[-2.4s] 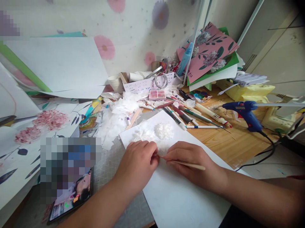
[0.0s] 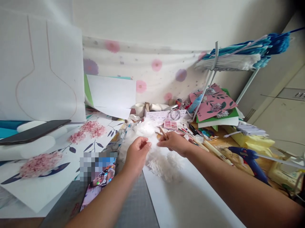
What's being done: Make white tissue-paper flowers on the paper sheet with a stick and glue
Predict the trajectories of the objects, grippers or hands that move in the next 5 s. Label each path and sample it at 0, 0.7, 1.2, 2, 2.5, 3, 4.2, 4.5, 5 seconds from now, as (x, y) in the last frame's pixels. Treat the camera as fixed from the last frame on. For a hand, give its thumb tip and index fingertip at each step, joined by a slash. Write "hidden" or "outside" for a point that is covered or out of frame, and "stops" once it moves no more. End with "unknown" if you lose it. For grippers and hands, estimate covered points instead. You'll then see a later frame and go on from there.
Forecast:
flat wooden stick: (163, 134) (174, 139) (214, 169) (196, 208) (198, 206) (166, 146) (168, 137) (165, 136) (198, 150)
small white tissue square: (153, 143) (165, 149) (176, 185) (176, 182) (175, 181) hidden hidden hidden hidden
small white tissue square: hidden hidden hidden hidden hidden hidden (151, 143) (149, 141) (171, 161)
left hand: (151, 143)/(149, 142) (162, 154)/(161, 150) (173, 178)/(174, 182) (169, 183)/(173, 189) (169, 186)/(167, 196) (177, 197)/(174, 201) (148, 144)/(148, 147) (144, 142)/(144, 146) (166, 159)/(166, 163)
right hand: (157, 146)/(162, 146) (167, 154)/(171, 154) (205, 168)/(201, 176) (190, 200)/(182, 197) (193, 201)/(184, 197) (162, 147)/(158, 146) (157, 144)/(162, 140) (156, 143)/(159, 140) (191, 150)/(181, 149)

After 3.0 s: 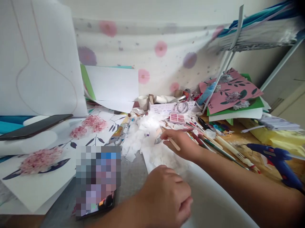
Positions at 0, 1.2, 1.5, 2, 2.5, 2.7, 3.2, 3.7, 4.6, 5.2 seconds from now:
flat wooden stick: (172, 142) (174, 132) (171, 131) (211, 148) (215, 177) (210, 177) (218, 178) (207, 175) (206, 173) (208, 179)
small white tissue square: hidden (154, 139) (152, 136) (177, 159) (187, 172) (186, 174) (181, 177) (179, 177) stops
left hand: (185, 200)/(181, 204) (151, 139)/(151, 143) (146, 137)/(146, 141) (172, 157)/(172, 161) (183, 168)/(182, 170) (184, 173)/(182, 176) (176, 172)/(177, 176) (176, 172)/(178, 176) (171, 176)/(175, 180) (170, 177)/(175, 180)
right hand: (166, 143)/(163, 142) (161, 139)/(166, 135) (160, 139)/(164, 135) (202, 148)/(190, 146) (204, 176)/(204, 178) (201, 177)/(202, 179) (210, 179)/(209, 181) (199, 174)/(198, 178) (199, 171)/(200, 178) (201, 178)/(199, 183)

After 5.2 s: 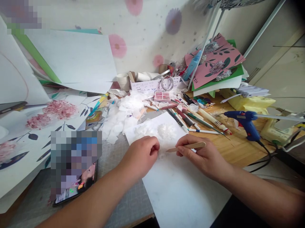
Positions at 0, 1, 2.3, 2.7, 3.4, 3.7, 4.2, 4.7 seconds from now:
flat wooden stick: (186, 148) (191, 125) (144, 107) (148, 106) (155, 103) (158, 102) (198, 143) (180, 151)
small white tissue square: hidden hidden hidden (128, 116) (121, 114) (143, 126) (164, 153) (163, 152)
left hand: (153, 152)/(157, 154) (157, 153)/(158, 158) (133, 120)/(133, 123) (124, 117)/(124, 120) (121, 115)/(125, 119) (143, 126)/(141, 127) (161, 148)/(160, 151) (160, 147)/(160, 152)
right hand: (179, 147)/(178, 152) (186, 117)/(181, 128) (139, 118)/(143, 119) (132, 110)/(134, 111) (137, 109)/(139, 108) (157, 96)/(155, 104) (193, 143)/(190, 148) (177, 153)/(174, 154)

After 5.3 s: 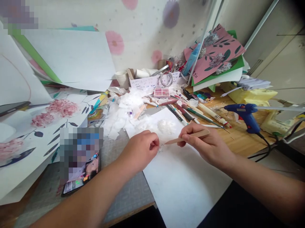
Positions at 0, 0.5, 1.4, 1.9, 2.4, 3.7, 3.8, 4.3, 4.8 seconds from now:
flat wooden stick: (187, 137) (182, 140) (175, 108) hidden hidden (174, 137) (173, 139) (174, 134) (265, 143)
small white tissue square: hidden hidden hidden hidden (144, 114) (160, 142) (159, 143) (157, 142) hidden
left hand: (153, 147)/(157, 149) (154, 147)/(159, 151) (159, 151)/(157, 150) (169, 158)/(163, 160) (141, 118)/(139, 115) (156, 141)/(156, 144) (155, 139)/(155, 143) (152, 139)/(152, 143) (154, 139)/(160, 137)
right hand: (182, 136)/(182, 142) (179, 139)/(178, 143) (168, 108)/(169, 118) (147, 123)/(138, 124) (148, 115)/(155, 117) (166, 139)/(169, 143) (165, 139)/(169, 145) (168, 132)/(172, 139) (247, 141)/(232, 142)

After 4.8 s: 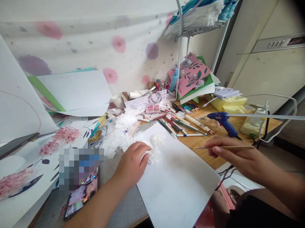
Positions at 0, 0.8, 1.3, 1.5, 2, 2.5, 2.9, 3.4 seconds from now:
flat wooden stick: (225, 148) (204, 179) (185, 175) (180, 172) (183, 166) (195, 152) (196, 155) (169, 134)
left hand: (146, 154)/(151, 151) (156, 161)/(161, 150) (153, 161)/(158, 148) (153, 162)/(160, 149) (151, 160)/(156, 148) (150, 163)/(153, 146) (152, 164)/(156, 148) (149, 164)/(152, 152)
right hand: (213, 148)/(205, 149) (190, 179)/(181, 175) (173, 174)/(167, 170) (169, 173)/(164, 169) (173, 166)/(168, 163) (190, 152)/(186, 153) (192, 157)/(186, 154) (164, 133)/(166, 138)

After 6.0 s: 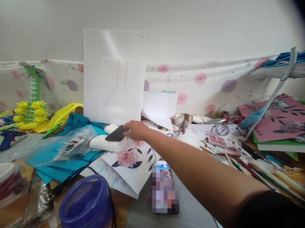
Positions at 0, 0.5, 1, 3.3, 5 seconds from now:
white tissue paper roll: (108, 144) (99, 145) (124, 114) outside outside
right hand: (120, 137)/(122, 132) (101, 155)/(103, 144) (127, 111)/(122, 111) outside outside

